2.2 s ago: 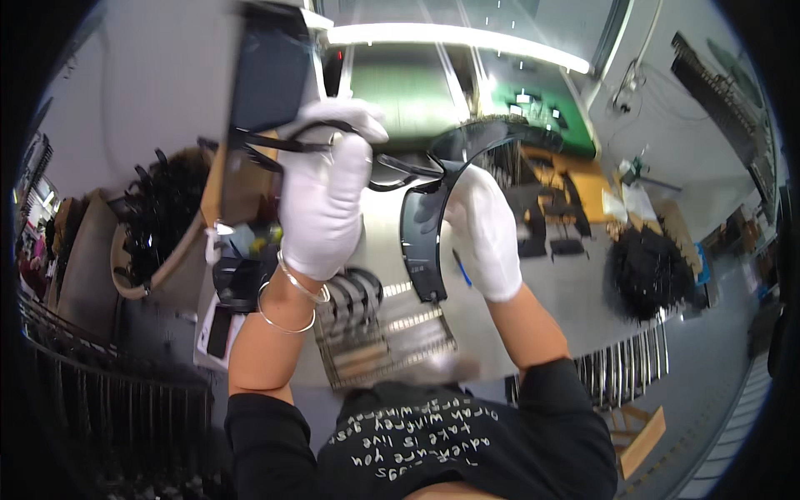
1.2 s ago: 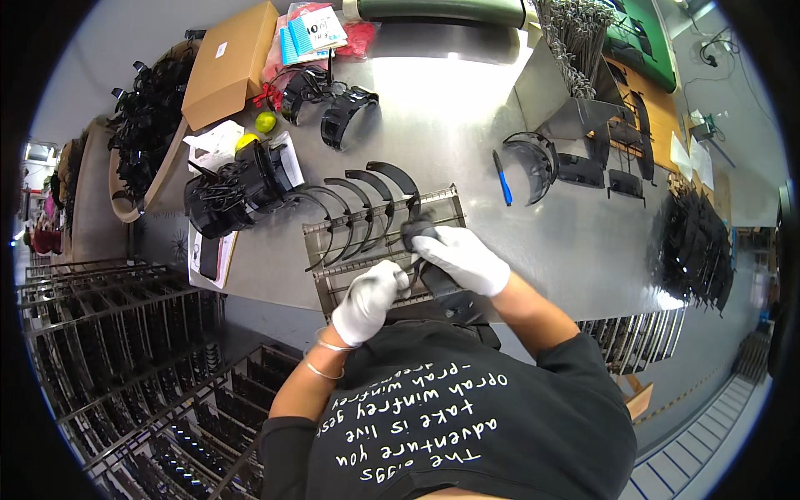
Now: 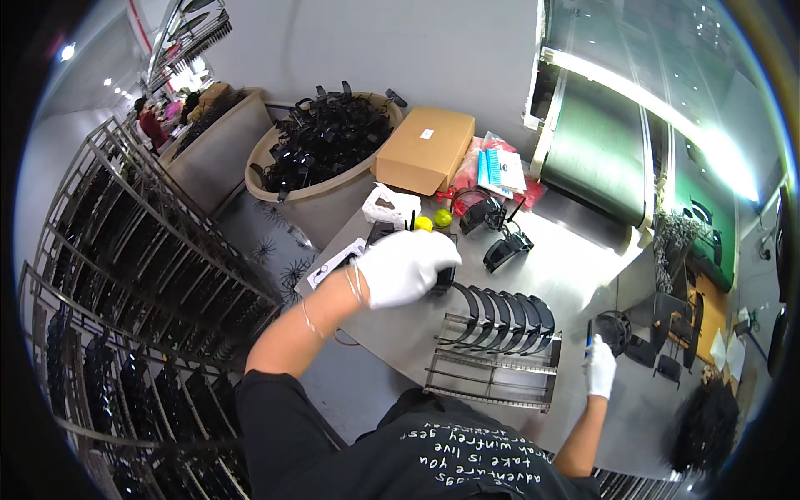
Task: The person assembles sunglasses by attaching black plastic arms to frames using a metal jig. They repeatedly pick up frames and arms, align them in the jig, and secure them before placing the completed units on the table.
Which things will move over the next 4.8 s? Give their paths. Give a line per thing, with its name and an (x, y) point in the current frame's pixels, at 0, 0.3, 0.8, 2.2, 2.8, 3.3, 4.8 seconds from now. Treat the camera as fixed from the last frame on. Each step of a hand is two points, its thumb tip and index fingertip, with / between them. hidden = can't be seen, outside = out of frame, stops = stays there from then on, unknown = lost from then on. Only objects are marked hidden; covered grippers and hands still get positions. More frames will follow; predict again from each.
metal slotted rack: hidden hidden hidden outside (631, 433) (645, 432) (645, 432)
black ring-and-cross plastic sprue: hidden hidden (698, 244) (698, 244) (698, 244) (710, 263) (551, 391)
left hand: (440, 267)/(452, 256) (530, 461)/(525, 454) (668, 493)/outside (616, 460)/(620, 446) (583, 436)/(583, 409) (615, 413)/(614, 401) (600, 399)/(591, 358)
right hand: (596, 343)/(590, 349) (605, 401)/(602, 401) (632, 448)/(632, 444) outside (686, 379)/(680, 379) (722, 299)/(720, 298) (635, 410)/(625, 404)

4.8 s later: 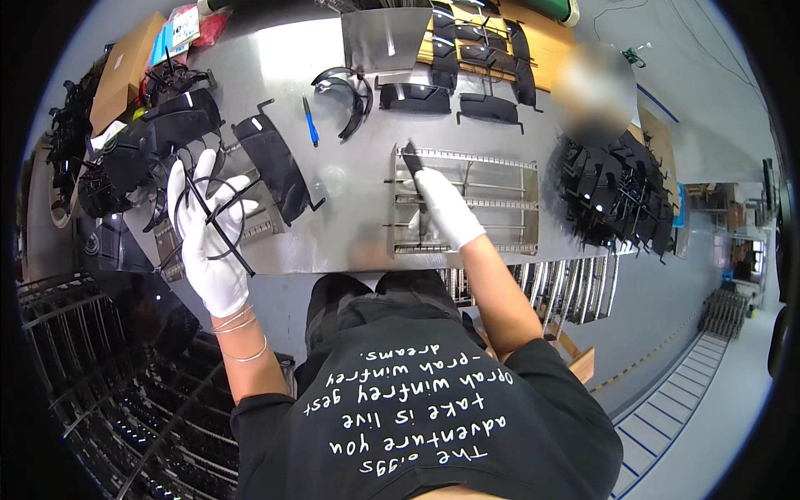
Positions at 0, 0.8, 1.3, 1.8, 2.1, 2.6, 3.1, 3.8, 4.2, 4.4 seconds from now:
black ring-and-cross plastic sprue: (210, 219) (263, 194) (294, 199) (253, 211) (262, 219) (297, 219) (306, 239) (346, 271) (315, 253) (302, 265)
dark sunglass lens: (414, 175) (411, 185) (410, 189) stops
dark sunglass lens: (275, 165) (338, 152) (401, 154) (441, 181) (426, 174) (414, 186) (402, 198) stops
dark sunglass lens: (169, 127) (227, 78) (274, 62) (287, 116) (282, 118) (384, 149) (439, 181) (419, 193) (410, 198) (410, 198)
dark sunglass lens: (138, 294) (161, 246) (169, 242) (163, 181) (170, 188) (246, 113) (264, 157) (436, 210) (426, 163) (439, 179)
left hand: (197, 209)/(184, 162) (254, 187)/(249, 125) (283, 195)/(290, 118) (234, 178)/(280, 141) (254, 186)/(285, 154) (313, 191)/(354, 177) (302, 187)/(334, 181) (379, 262)/(372, 287) (336, 221)/(346, 237) (315, 227)/(318, 246)
right hand: (420, 177)/(411, 174) (405, 187)/(404, 182) (394, 200)/(428, 127) (454, 165)/(431, 177) (419, 166)/(415, 157) (395, 211)/(429, 142) (448, 161)/(420, 165) (445, 223)/(440, 164) (436, 169)/(427, 163) (438, 167)/(424, 163)

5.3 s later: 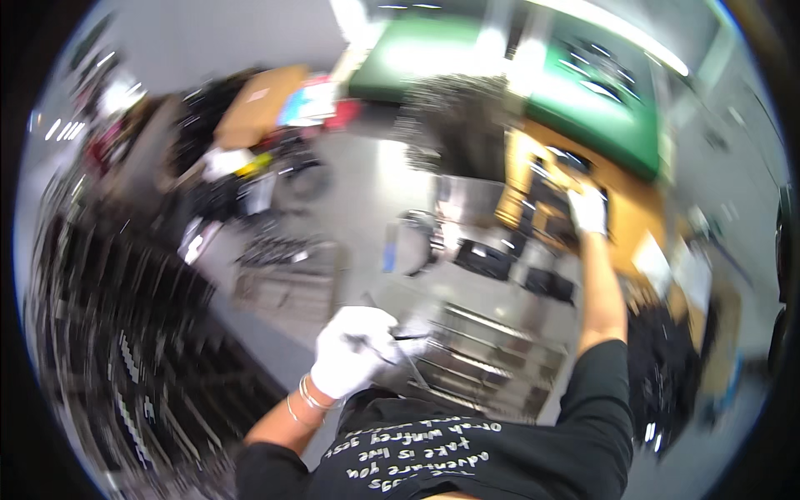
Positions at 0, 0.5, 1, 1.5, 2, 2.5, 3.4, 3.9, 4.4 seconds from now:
black ring-and-cross plastic sprue: (565, 190) (604, 176) (525, 335) (506, 415) (294, 277) (302, 303) (318, 319) (330, 335) (416, 402)
dark sunglass lens: hidden hidden hidden hidden (489, 341) (472, 336) (459, 353) (459, 353) hidden
dark sunglass lens: hidden hidden hidden hidden (379, 263) (364, 283) (486, 347) (477, 348) hidden
dark sunglass lens: hidden hidden hidden hidden (271, 200) (278, 216) (354, 237) (377, 258) (476, 362)
dark sunglass lens: hidden hidden hidden hidden (205, 312) (217, 330) (230, 275) (262, 273) (409, 283)
left hand: (386, 328)/(380, 328) (304, 230)/(309, 201) (463, 405)/(515, 314) (517, 404)/(562, 401) (298, 283)/(286, 215) (293, 302)/(297, 247) (306, 300)/(347, 259) (331, 333)/(370, 284) (412, 391)/(453, 396)
right hand: (569, 192)/(573, 190) (623, 190)/(621, 182) (562, 331)/(555, 318) (490, 359)/(516, 321) (498, 338)/(484, 332) (476, 338)/(473, 324) (494, 347)/(484, 338) (472, 347)/(485, 327) (454, 401)/(482, 340)

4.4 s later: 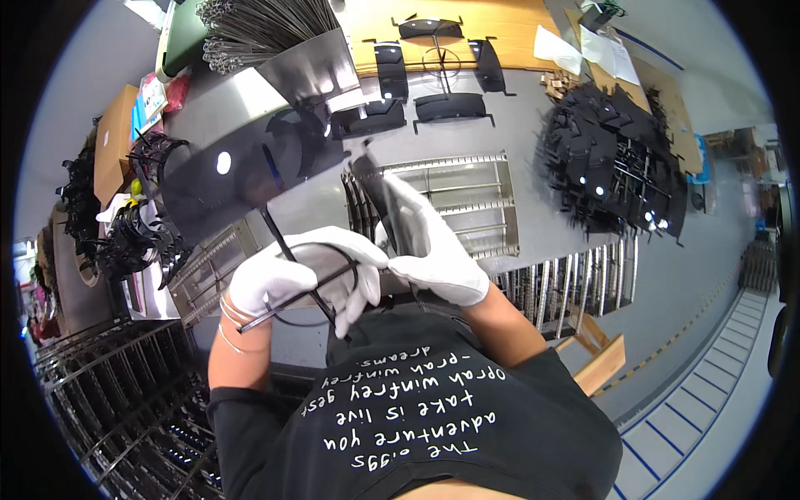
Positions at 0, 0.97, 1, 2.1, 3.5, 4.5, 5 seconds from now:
black ring-and-cross plastic sprue: (310, 285) (275, 274) (288, 285) (307, 286) (284, 234) stops
black ring-and-cross plastic sprue: (440, 65) (440, 65) (440, 65) (440, 65) (333, 116) (328, 234) (217, 254)
dark sunglass lens: (250, 169) (340, 188) (364, 199) (410, 204) hidden hidden hidden
dark sunglass lens: hidden hidden hidden hidden hidden (413, 228) (428, 178)
dark sunglass lens: hidden hidden hidden hidden hidden (298, 94) (201, 155)
dark sunglass lens: hidden hidden hidden hidden hidden (201, 266) (131, 273)
left hand: (308, 276)/(382, 259) (288, 265)/(325, 246) (303, 275)/(339, 270) (329, 251)/(341, 271) (339, 172)/(318, 100) (303, 251)/(318, 168) (198, 247)/(211, 192)
right hand: (392, 266)/(384, 185) (374, 240)/(385, 164) (375, 247)/(382, 168) (406, 225)/(431, 178) (424, 194)/(411, 158) (398, 242)/(407, 165) (438, 181)/(426, 176)

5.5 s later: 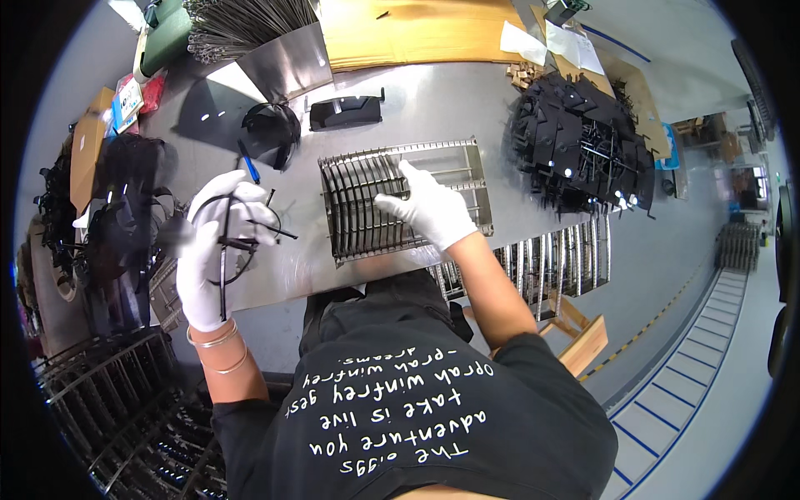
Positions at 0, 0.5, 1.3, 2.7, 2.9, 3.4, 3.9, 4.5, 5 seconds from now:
black ring-and-cross plastic sprue: (224, 240) (241, 258) (257, 254) (278, 222) (351, 218) hidden hidden hidden hidden
black ring-and-cross plastic sprue: outside outside outside outside outside outside outside (443, 95) (187, 189)
dark sunglass lens: (225, 119) (450, 178) hidden hidden hidden hidden hidden hidden hidden
dark sunglass lens: (125, 212) (192, 195) (267, 146) hidden hidden hidden hidden hidden hidden
left hand: (214, 220)/(243, 177) (245, 233)/(263, 193) (268, 227)/(309, 235) (263, 208)/(269, 216) (328, 190)/(333, 187) (439, 232)/(447, 194) (244, 148)/(249, 138) (436, 92)/(448, 28) (188, 186)/(154, 118)
right hand: (383, 195)/(398, 161) (440, 171)/(422, 160) (381, 217)/(396, 157) (375, 222)/(377, 184) (415, 189)/(406, 185) (556, 50)/(537, 50) outside (432, 143)/(424, 104) (413, 165)/(406, 156)

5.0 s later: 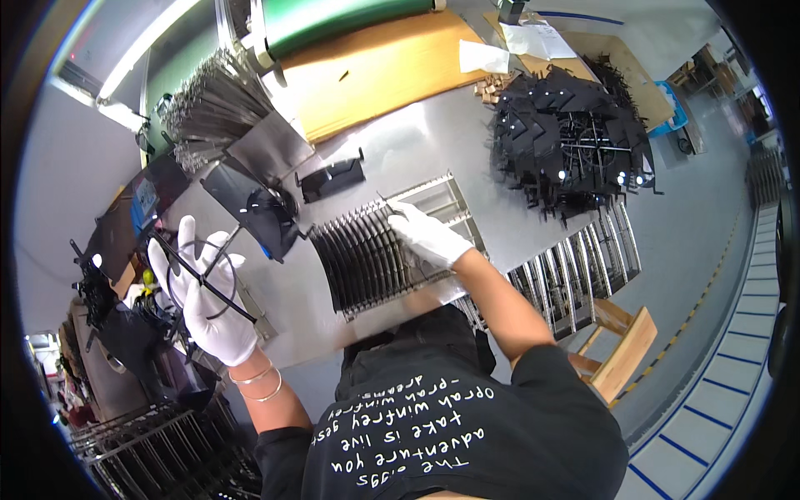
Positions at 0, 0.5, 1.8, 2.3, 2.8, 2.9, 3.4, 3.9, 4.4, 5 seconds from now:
black ring-and-cross plastic sprue: (201, 280) (264, 316) (220, 293) (317, 285) (297, 290) (283, 285) (333, 328) (338, 299) (678, 30) hidden
dark sunglass lens: (254, 210) (373, 227) (420, 211) hidden hidden hidden hidden hidden hidden hidden
dark sunglass lens: (135, 212) (224, 198) (215, 207) (380, 192) (430, 207) (412, 228) hidden hidden hidden hidden
dark sunglass lens: (144, 356) (187, 329) (144, 309) (236, 191) (237, 234) (259, 197) (398, 252) (429, 205) hidden hidden
left hand: (195, 283)/(160, 233) (247, 304)/(246, 237) (206, 284)/(225, 236) (307, 252)/(355, 240) (251, 252)/(313, 242) (246, 249)/(318, 250) (367, 315)/(397, 325) (326, 268)/(339, 278) (288, 277)/(288, 298) (202, 299)/(211, 313)
right hand: (397, 216)/(394, 207) (361, 285)/(372, 201) (414, 211)/(410, 203) (385, 255)/(385, 184) (428, 194)/(413, 204) (413, 209)/(408, 206) (397, 291)/(373, 221) (432, 198)/(419, 213) (412, 229)/(419, 207) (602, 145)/(611, 138)

